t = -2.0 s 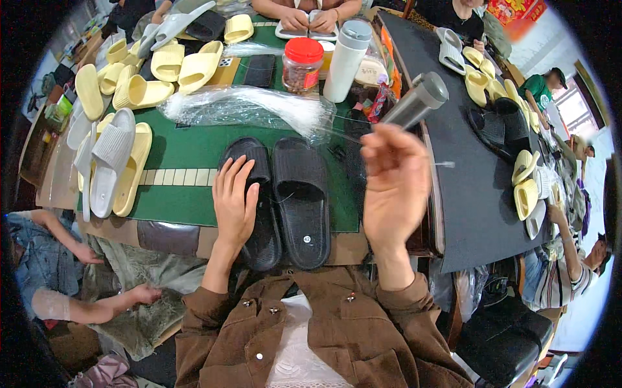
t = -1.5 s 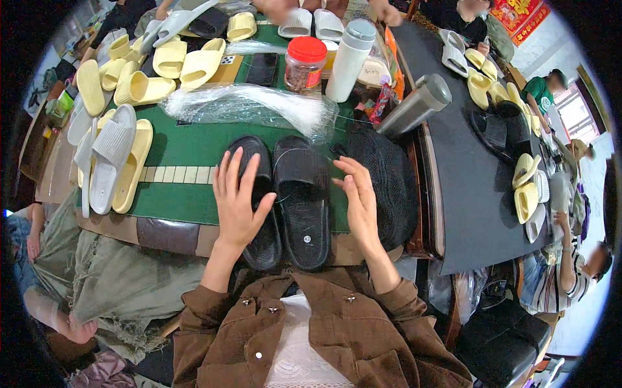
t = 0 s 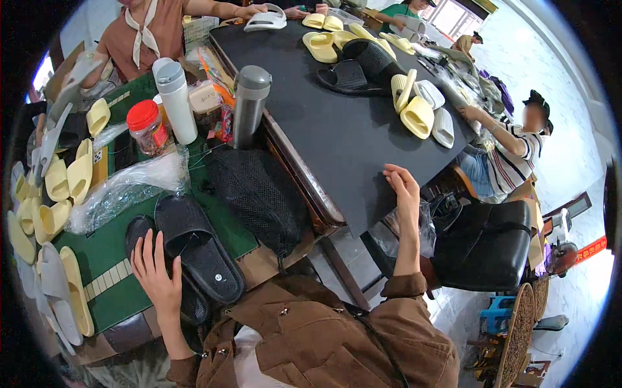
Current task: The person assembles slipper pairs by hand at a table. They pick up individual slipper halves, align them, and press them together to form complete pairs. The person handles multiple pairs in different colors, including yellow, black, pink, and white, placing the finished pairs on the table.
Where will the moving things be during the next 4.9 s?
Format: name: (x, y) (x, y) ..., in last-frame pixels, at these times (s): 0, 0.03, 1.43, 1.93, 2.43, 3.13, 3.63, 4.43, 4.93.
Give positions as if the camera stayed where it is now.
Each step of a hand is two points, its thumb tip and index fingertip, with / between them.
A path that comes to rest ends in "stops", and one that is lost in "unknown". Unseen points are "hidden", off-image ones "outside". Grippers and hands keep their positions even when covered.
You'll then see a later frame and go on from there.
bundle of clear plastic bags: (455, 95) (455, 95) (455, 95) (455, 95) (455, 95) (455, 95) (474, 126) (438, 165) (435, 161)
right hand: (394, 171)/(387, 166) (394, 171)/(387, 166) (491, 184)/(475, 186) (487, 181)/(472, 181) (473, 173)/(460, 167) (480, 178)/(466, 173) (514, 171)/(503, 162) (462, 185)/(474, 201) (459, 203)/(457, 200)

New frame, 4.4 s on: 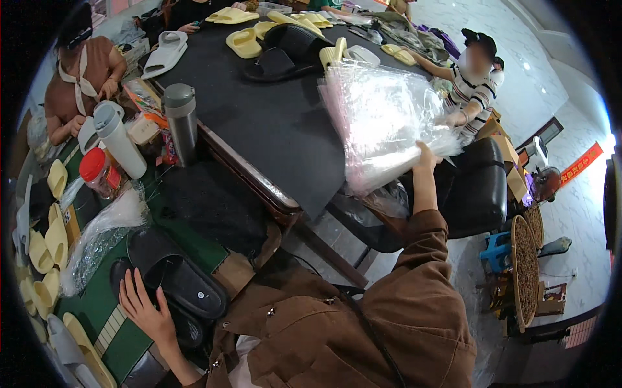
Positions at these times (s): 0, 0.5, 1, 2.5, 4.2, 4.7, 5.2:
bundle of clear plastic bags: (387, 124) (383, 121) (378, 50) hidden hidden hidden hidden
left hand: (153, 287)/(134, 270) (154, 290)/(135, 273) (160, 289)/(138, 271) (175, 268)/(148, 256) (167, 286)/(142, 270) (165, 287)/(141, 268) (148, 293)/(127, 277)
right hand: (419, 137)/(436, 149) (422, 155)/(418, 153) (441, 79)/(437, 68) unknown

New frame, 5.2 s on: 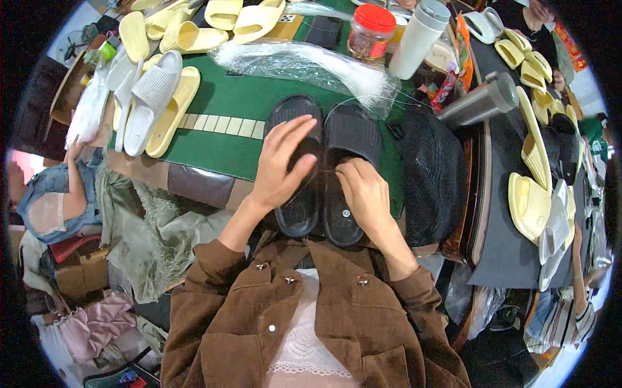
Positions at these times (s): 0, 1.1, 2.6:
thin clear plastic tie: (337, 172) (309, 136) (402, 189)
left hand: (312, 155)/(314, 122) (267, 55)/(286, 56) (264, 135)/(295, 117)
right hand: (342, 174)/(342, 167) (343, 177)/(345, 173) (388, 192)/(373, 178)

